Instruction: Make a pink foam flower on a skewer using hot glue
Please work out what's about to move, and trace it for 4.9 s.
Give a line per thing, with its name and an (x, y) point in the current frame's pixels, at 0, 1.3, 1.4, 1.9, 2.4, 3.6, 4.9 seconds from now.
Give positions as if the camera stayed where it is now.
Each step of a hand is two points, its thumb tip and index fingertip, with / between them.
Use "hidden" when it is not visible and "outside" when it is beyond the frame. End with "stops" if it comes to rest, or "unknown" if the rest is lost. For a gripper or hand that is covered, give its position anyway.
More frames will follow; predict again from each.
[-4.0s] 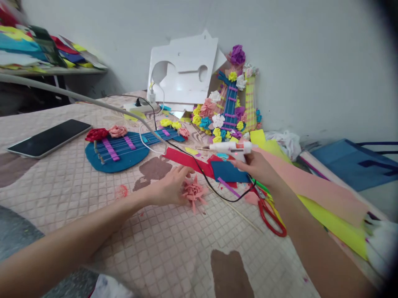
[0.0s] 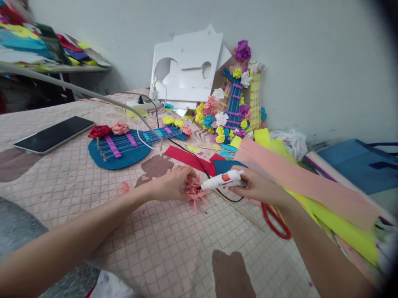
white hot glue gun: (224, 180) (238, 135) (230, 134) (212, 137) (214, 139) stops
wooden skewer: (241, 212) (241, 212) (241, 212) (241, 212) (241, 212) (213, 209) (225, 214)
left hand: (195, 198)/(196, 182) (185, 190)/(189, 171) (186, 181)/(186, 169) (183, 168)/(184, 168) (187, 167)/(176, 173) (191, 193)/(175, 193) (191, 190)/(180, 190)
right hand: (230, 189)/(229, 185) (235, 149)/(235, 146) (228, 145)/(228, 143) (211, 145)/(213, 142) (232, 150)/(229, 148) (214, 209)/(206, 207) (211, 209)/(201, 206)

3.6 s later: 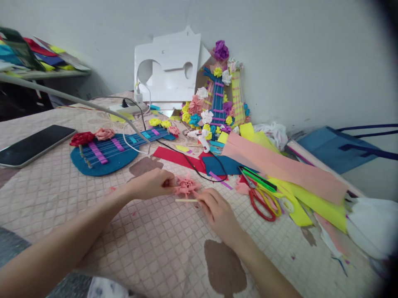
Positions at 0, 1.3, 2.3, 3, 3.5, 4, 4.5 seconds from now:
wooden skewer: (197, 200) (207, 203) (211, 204) (212, 204) (212, 204) (212, 204) hidden
left hand: (180, 190)/(165, 192) (180, 187)/(170, 188) (181, 202)/(187, 196) (182, 199)/(186, 198) (181, 199)/(184, 197) stops
right hand: (203, 202)/(196, 202) (200, 203)/(190, 201) (199, 200)/(189, 195) (197, 200)/(189, 198) (196, 199)/(188, 198) (194, 200)/(188, 199) (189, 197)/(187, 197)

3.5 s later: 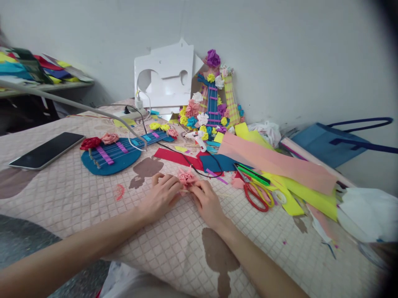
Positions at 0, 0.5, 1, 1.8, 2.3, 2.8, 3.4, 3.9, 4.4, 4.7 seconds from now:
pink foam flower: (187, 178) (187, 178) (185, 178) (186, 179) (186, 181) (185, 182) stops
wooden skewer: (205, 193) (205, 194) hidden hidden (216, 196) (216, 198) (218, 200) (218, 200) (201, 198) (210, 201)
right hand: (193, 193)/(186, 192) (192, 194)/(187, 193) (187, 192)/(186, 192) (187, 192)/(184, 192) (187, 194)/(185, 192) (189, 194)/(184, 194) (189, 195)/(187, 195) (190, 195)/(186, 196) (206, 200)/(202, 201) (219, 203)/(217, 205)

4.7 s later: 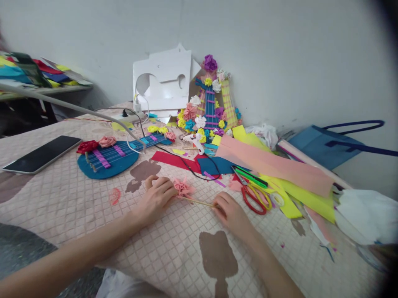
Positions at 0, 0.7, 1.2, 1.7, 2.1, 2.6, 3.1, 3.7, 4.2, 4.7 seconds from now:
white hot glue gun: (194, 141) (194, 141) (191, 140) (205, 158) (190, 199) (186, 199) (187, 200) (192, 202) (200, 195) (204, 148)
pink foam flower: (182, 188) (172, 190) stops
wooden skewer: (207, 204) (230, 201) (205, 182) stops
left hand: (177, 195)/(177, 198) (165, 196)/(165, 199) (163, 196)/(167, 200) (163, 195)/(166, 199) (162, 196)/(166, 199) (162, 197)/(167, 200) (163, 197)/(167, 200) (165, 197)/(167, 198) (166, 193)/(168, 195) (166, 192)/(167, 196)
right hand: (216, 206)/(214, 208) (231, 178)/(230, 180) (193, 147)/(196, 146) (209, 172)/(209, 172) (202, 210)/(206, 215) (200, 210)/(203, 215) (199, 209)/(201, 212) (203, 210)/(203, 213) (205, 205)/(209, 205) (204, 155)/(205, 159)

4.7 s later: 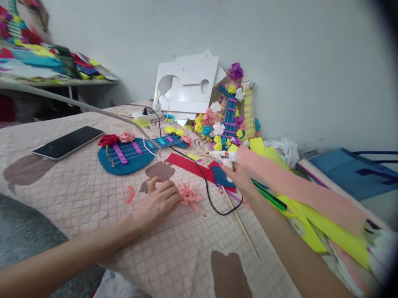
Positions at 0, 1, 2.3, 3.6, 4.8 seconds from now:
white hot glue gun: (224, 157) (214, 150) stops
left hand: (182, 199)/(181, 203) (182, 200)/(182, 203) (184, 202)/(182, 203) (181, 201)/(183, 195) (180, 200)/(181, 192)
right hand: (222, 165)/(222, 168) (213, 174)/(209, 168) (192, 206)/(189, 199) (189, 204)/(187, 200) (220, 214)/(215, 206)

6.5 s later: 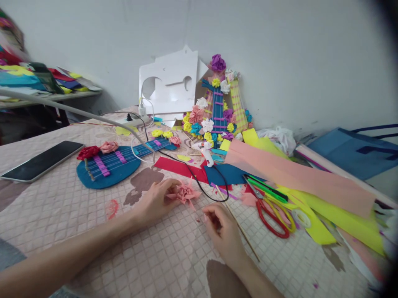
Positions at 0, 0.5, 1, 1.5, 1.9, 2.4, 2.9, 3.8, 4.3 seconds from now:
wooden skewer: (239, 225) (239, 225) (225, 201) (226, 214) (218, 203) (205, 190) (185, 187) (206, 176) (212, 177)
right hand: (208, 218)/(203, 215) (209, 218)/(203, 215) (228, 205)/(231, 206) (232, 217)/(233, 222) (224, 210)/(222, 210) (205, 196)/(202, 192) (193, 194)/(183, 194) (200, 184)/(202, 186) (208, 182)/(209, 185)

